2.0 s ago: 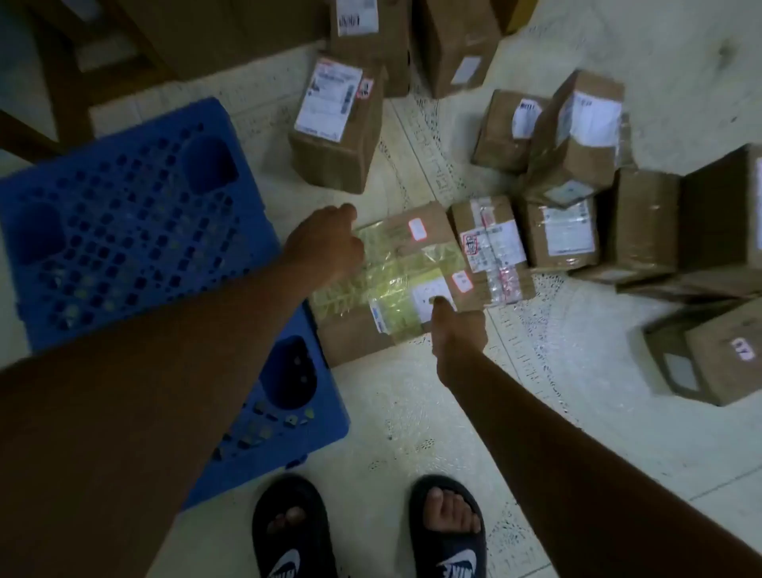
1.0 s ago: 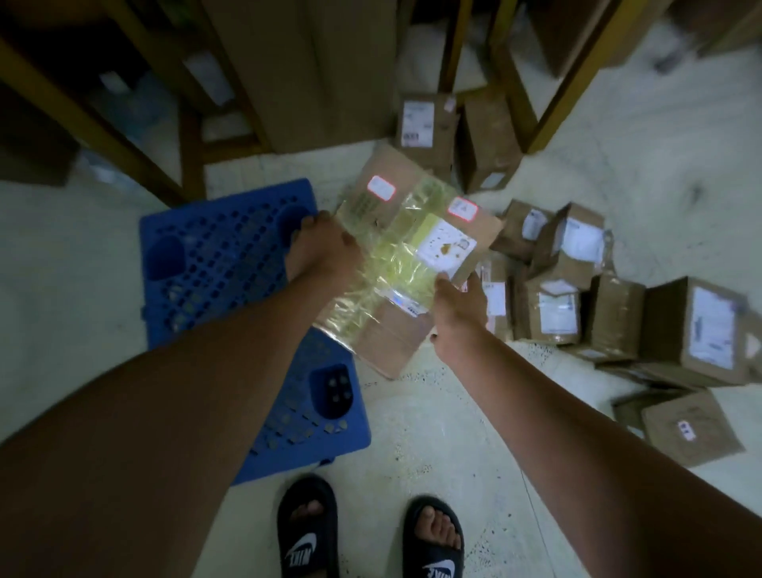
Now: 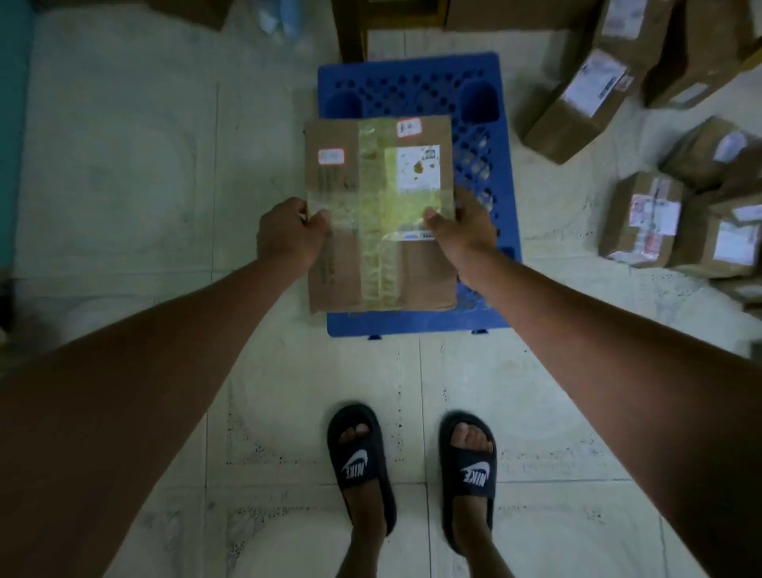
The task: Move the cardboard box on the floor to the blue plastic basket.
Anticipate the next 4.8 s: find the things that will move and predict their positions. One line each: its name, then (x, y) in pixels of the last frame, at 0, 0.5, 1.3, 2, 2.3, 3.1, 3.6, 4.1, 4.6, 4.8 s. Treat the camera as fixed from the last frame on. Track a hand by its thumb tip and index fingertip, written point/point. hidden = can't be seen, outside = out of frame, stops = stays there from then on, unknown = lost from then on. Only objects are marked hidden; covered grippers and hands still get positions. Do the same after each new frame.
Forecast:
large cardboard box with yellow tape: (381, 214) (371, 259) (375, 261) (368, 258) stops
square cardboard box with Chinese print: (581, 105) (581, 105) (581, 105) (581, 105) (581, 105) (581, 105) (590, 102) (663, 31) (637, 99) (577, 209)
left hand: (323, 208)/(312, 223) (321, 262)/(313, 274) (336, 206)/(324, 208) outside outside (753, 68)/(716, 77) (592, 82)/(555, 76) (645, 24)/(626, 31) (649, 122)/(593, 103) (601, 219)/(576, 209)
right hand: (429, 207)/(439, 192) (408, 264)/(417, 244) (434, 211)/(453, 196) outside outside outside (623, 101)/(621, 101) (690, 60)/(694, 24) (690, 142)/(684, 101) (631, 187)/(595, 213)

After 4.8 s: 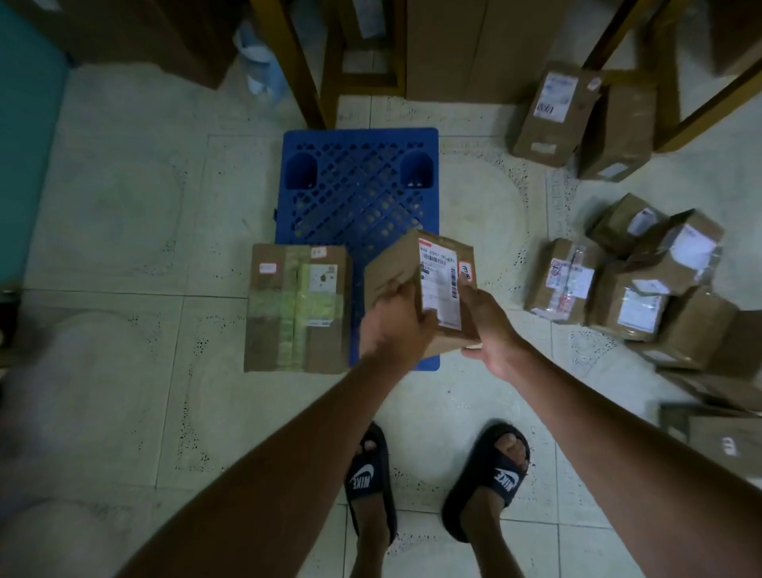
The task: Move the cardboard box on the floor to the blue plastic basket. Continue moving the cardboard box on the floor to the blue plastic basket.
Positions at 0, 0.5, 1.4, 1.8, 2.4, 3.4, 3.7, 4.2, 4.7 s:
square cardboard box with Chinese print: (421, 292) (384, 335) (396, 336) (384, 330) (388, 334) stops
cardboard box with white label and blue scribble: (738, 352) (738, 352) (738, 352) (738, 352) (738, 352) (737, 354) (732, 350) outside (603, 155)
left hand: (429, 304)/(420, 292) (438, 379)/(431, 359) (368, 353)/(354, 329) (361, 350)/(345, 337) (550, 277)/(531, 265) outside outside outside (589, 162)/(585, 165)
right hand: (458, 280)/(445, 293) (422, 323)/(402, 335) (412, 322)/(418, 314) (400, 321)/(426, 310) (651, 320)/(647, 328) outside outside outside (650, 197)/(664, 202)

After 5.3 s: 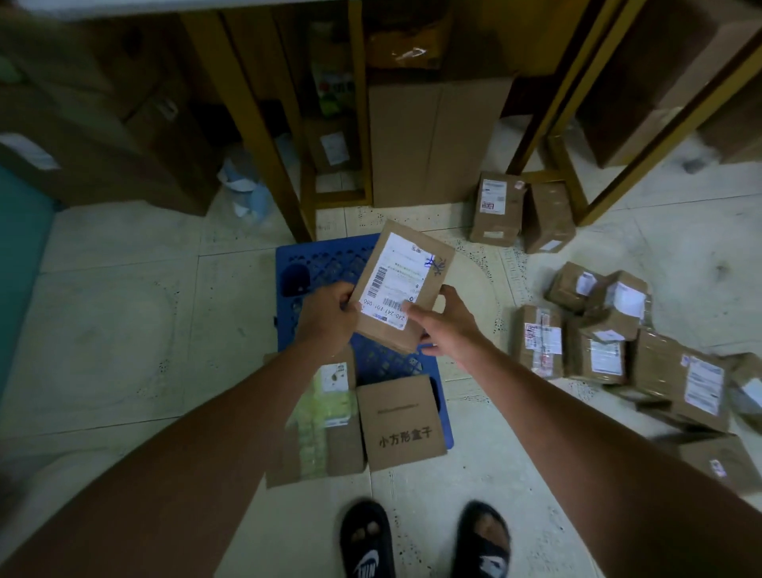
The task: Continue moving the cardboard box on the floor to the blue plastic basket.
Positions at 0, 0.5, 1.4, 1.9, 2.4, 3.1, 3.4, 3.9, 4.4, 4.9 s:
cardboard box with white label and blue scribble: (401, 284) (407, 310) (392, 352) stops
cardboard box with white label and red-blue sticker: (698, 389) (698, 389) (698, 389) (698, 389) (698, 389) (698, 389) (698, 389) (700, 387) (725, 400) (686, 335)
left hand: (355, 302)/(360, 296) (368, 302)/(378, 297) (366, 338)/(373, 335) (372, 334)/(373, 327) (487, 295)/(485, 290) (706, 363)/(705, 373) (731, 401)/(722, 409) (684, 415)/(685, 421) (721, 405)/(712, 411) (669, 352)/(659, 365)
right hand: (404, 303)/(424, 296) (435, 306)/(446, 308) (415, 358)/(430, 365) (432, 345)/(443, 351) (572, 312)/(557, 322) outside/(759, 432) outside (736, 429)/(750, 430) outside (728, 375)/(727, 372)

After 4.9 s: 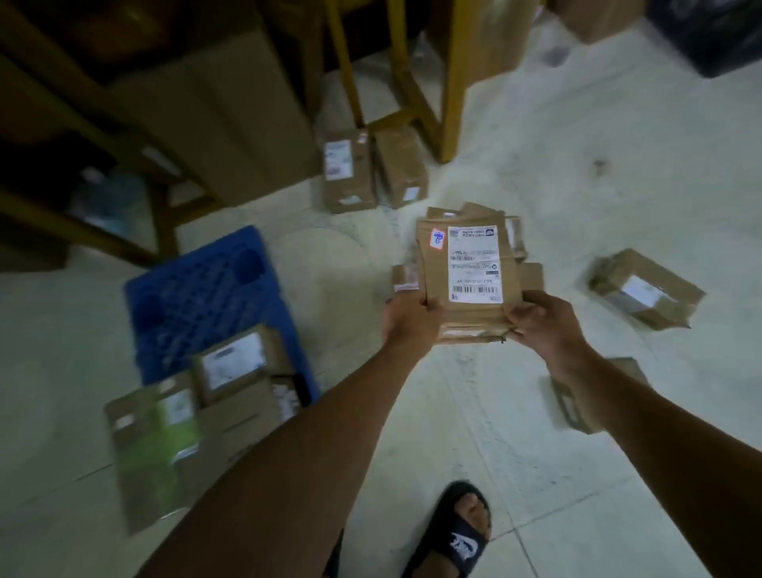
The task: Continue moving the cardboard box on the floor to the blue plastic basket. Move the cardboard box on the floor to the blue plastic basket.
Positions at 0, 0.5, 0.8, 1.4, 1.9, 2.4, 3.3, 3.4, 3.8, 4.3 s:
cardboard box with white label and red-blue sticker: (469, 272) (193, 315) (48, 353) outside (79, 331) (130, 353) (82, 365) stops
left hand: (436, 299)/(436, 315) (156, 352)/(157, 372) (3, 388)/outside outside (62, 319)/(46, 326) (118, 339)/(107, 344) (131, 312)/(155, 301) (154, 320)/(183, 301) (346, 387)/(361, 364) (506, 316)/(497, 323)
right hand: (503, 306)/(500, 303) (213, 330)/(236, 343) (67, 354)/(100, 372) (63, 299)/(90, 295) (132, 325)/(136, 331) (175, 343)/(187, 350) (176, 321)/(192, 333) (203, 337)/(229, 342) (461, 504)/(481, 480) (625, 376)/(610, 378)

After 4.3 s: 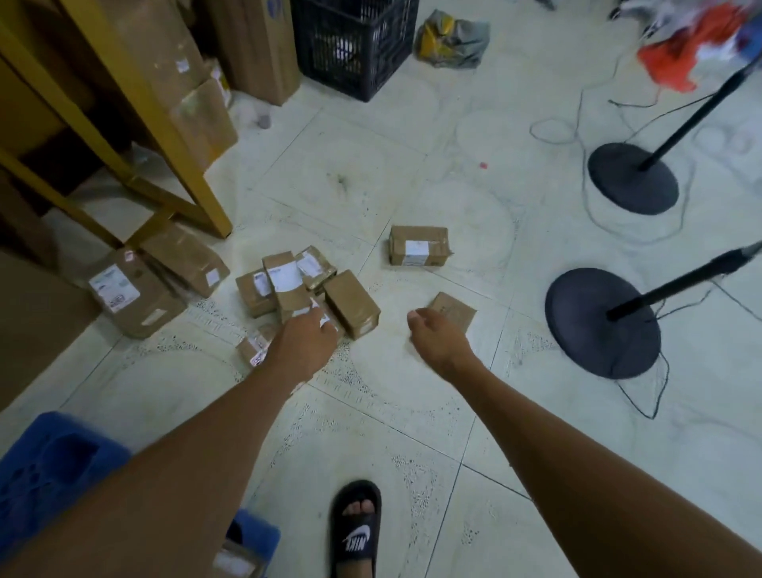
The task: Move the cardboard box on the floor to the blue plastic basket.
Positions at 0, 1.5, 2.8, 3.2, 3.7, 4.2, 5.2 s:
clear-taped cardboard box with yellow-marked label: (351, 303) (354, 297) outside outside outside outside outside
left hand: (325, 323)/(324, 331) (346, 301)/(347, 301) outside outside outside outside outside
right hand: (408, 309)/(409, 315) (360, 287)/(362, 285) outside outside outside outside outside

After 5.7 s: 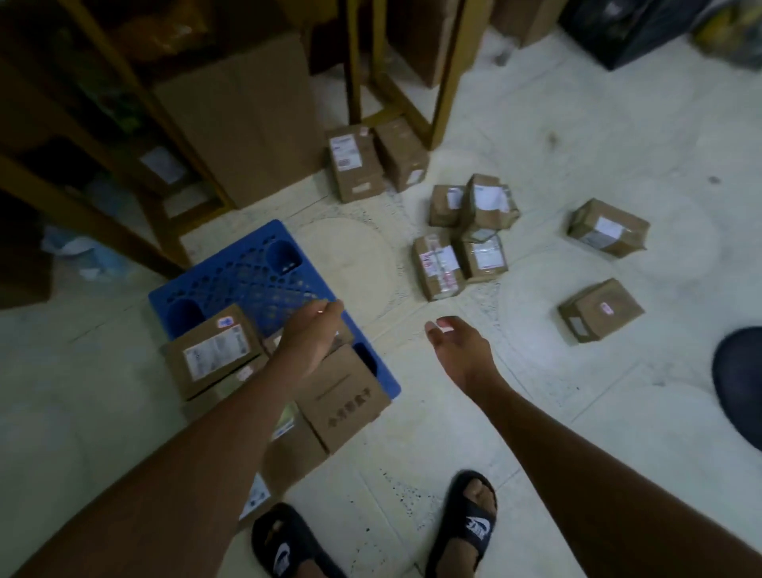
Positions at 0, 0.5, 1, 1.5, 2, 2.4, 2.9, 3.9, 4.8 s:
small cardboard box with cartoon drawing: (601, 310) (601, 310) (601, 310) (601, 310) (587, 321) (583, 323) (545, 229) (331, 374) (309, 419)
left hand: (338, 298)/(339, 312) (542, 210)/(528, 226) (565, 195)/(559, 209) (631, 227)/(613, 237) (617, 276)/(601, 273) (610, 288)/(605, 290) (576, 191)/(564, 195) (292, 389)/(295, 402) (266, 442)/(253, 450)
right hand: (427, 320)/(436, 320) (621, 245)/(607, 256) (638, 209)/(630, 219) (672, 256)/(664, 264) (643, 313)/(646, 321) (621, 304)/(628, 299) (603, 188)/(596, 179) (321, 363)/(325, 348) (295, 418)/(302, 408)

